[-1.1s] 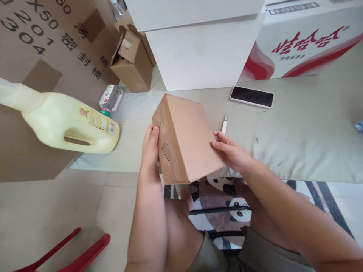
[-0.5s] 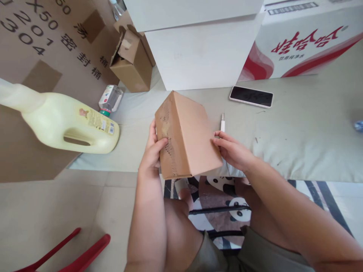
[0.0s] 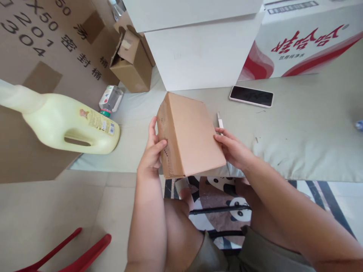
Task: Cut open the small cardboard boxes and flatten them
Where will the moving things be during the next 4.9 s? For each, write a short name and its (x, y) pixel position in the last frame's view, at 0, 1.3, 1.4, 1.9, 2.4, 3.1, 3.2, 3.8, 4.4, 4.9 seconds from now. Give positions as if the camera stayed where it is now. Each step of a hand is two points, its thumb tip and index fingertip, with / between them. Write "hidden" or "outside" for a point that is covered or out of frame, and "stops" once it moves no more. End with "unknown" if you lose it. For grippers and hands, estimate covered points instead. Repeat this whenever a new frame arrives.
small brown cardboard box: (189, 136) (191, 128) (190, 128) (191, 130) (191, 128) (186, 126) (187, 125) (194, 126) (186, 121) (185, 111)
left hand: (168, 140)/(155, 117) (151, 140)/(138, 126) (150, 139)/(138, 125) (151, 139)/(141, 125) (149, 140)/(140, 126) (145, 137)/(140, 124) (149, 134)/(148, 123) (168, 140)/(167, 133) (158, 133)/(155, 128) (157, 134)/(153, 125)
right hand: (213, 135)/(215, 131) (222, 133)/(220, 128) (221, 132)/(217, 126) (213, 146)/(209, 136) (230, 131)/(227, 132) (229, 126)/(229, 130) (227, 126)/(226, 127) (227, 127)/(226, 126) (231, 125)/(227, 129) (235, 124)/(222, 125)

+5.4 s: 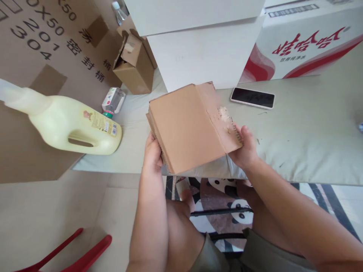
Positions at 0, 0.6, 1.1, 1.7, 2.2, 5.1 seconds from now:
small brown cardboard box: (192, 128) (189, 127) (201, 137) (195, 133) (209, 103) (204, 133)
left hand: (169, 135)/(164, 129) (171, 140)/(167, 139) (175, 139)/(172, 138) (168, 135)/(165, 133) (189, 136)/(186, 135) (157, 128)/(156, 128)
right hand: (244, 124)/(224, 128) (225, 133)/(219, 136) (232, 127)/(232, 134) (232, 127)/(236, 115) (206, 145)/(223, 118) (245, 132)/(243, 145)

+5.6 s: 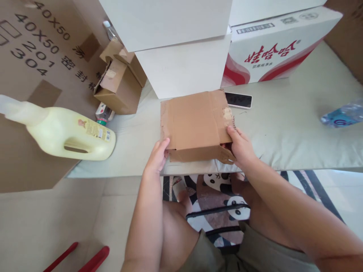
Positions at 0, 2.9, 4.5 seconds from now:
small brown cardboard box: (197, 127) (199, 150) (291, 64)
right hand: (225, 124)/(226, 133) (217, 137)/(228, 114) outside

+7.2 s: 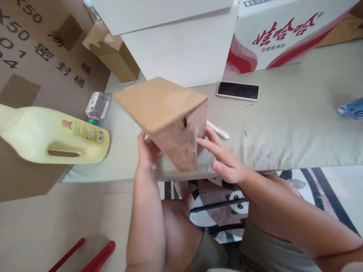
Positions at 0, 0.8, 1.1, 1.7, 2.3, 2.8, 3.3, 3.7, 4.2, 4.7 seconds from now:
small cardboard box with torn taped flaps: (167, 121) (177, 136) (176, 137) (186, 128) (176, 134) (173, 134) stops
white utility knife: (217, 130) (217, 130) (217, 130) (217, 130) (217, 130) (211, 127) (212, 131) (212, 135) hidden hidden
right hand: (206, 167)/(190, 141) (203, 147)/(191, 131) (196, 163)/(191, 132) (213, 137)/(206, 122) (207, 145)/(196, 134) (214, 136)/(213, 124) (212, 136)/(208, 128) (210, 137)/(206, 129) (205, 141)/(202, 135) (204, 144)/(200, 135)

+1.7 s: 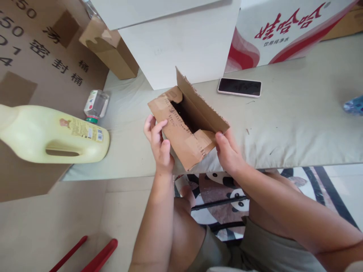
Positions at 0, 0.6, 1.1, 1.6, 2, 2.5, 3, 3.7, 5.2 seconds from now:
small cardboard box with torn taped flaps: (187, 125) (178, 130) stops
white utility knife: (214, 125) (214, 125) (212, 125) (213, 129) (213, 133) hidden hidden hidden hidden
left hand: (165, 142)/(167, 123) (167, 142)/(177, 134) (168, 142)/(175, 134) stops
right hand: (214, 135)/(208, 119) (208, 142)/(197, 131) (215, 133)/(215, 122) (214, 133)/(209, 126) (211, 135)/(207, 127) (206, 138)/(203, 132) (205, 142)/(201, 133) (206, 142)/(199, 136) (205, 142)/(200, 139)

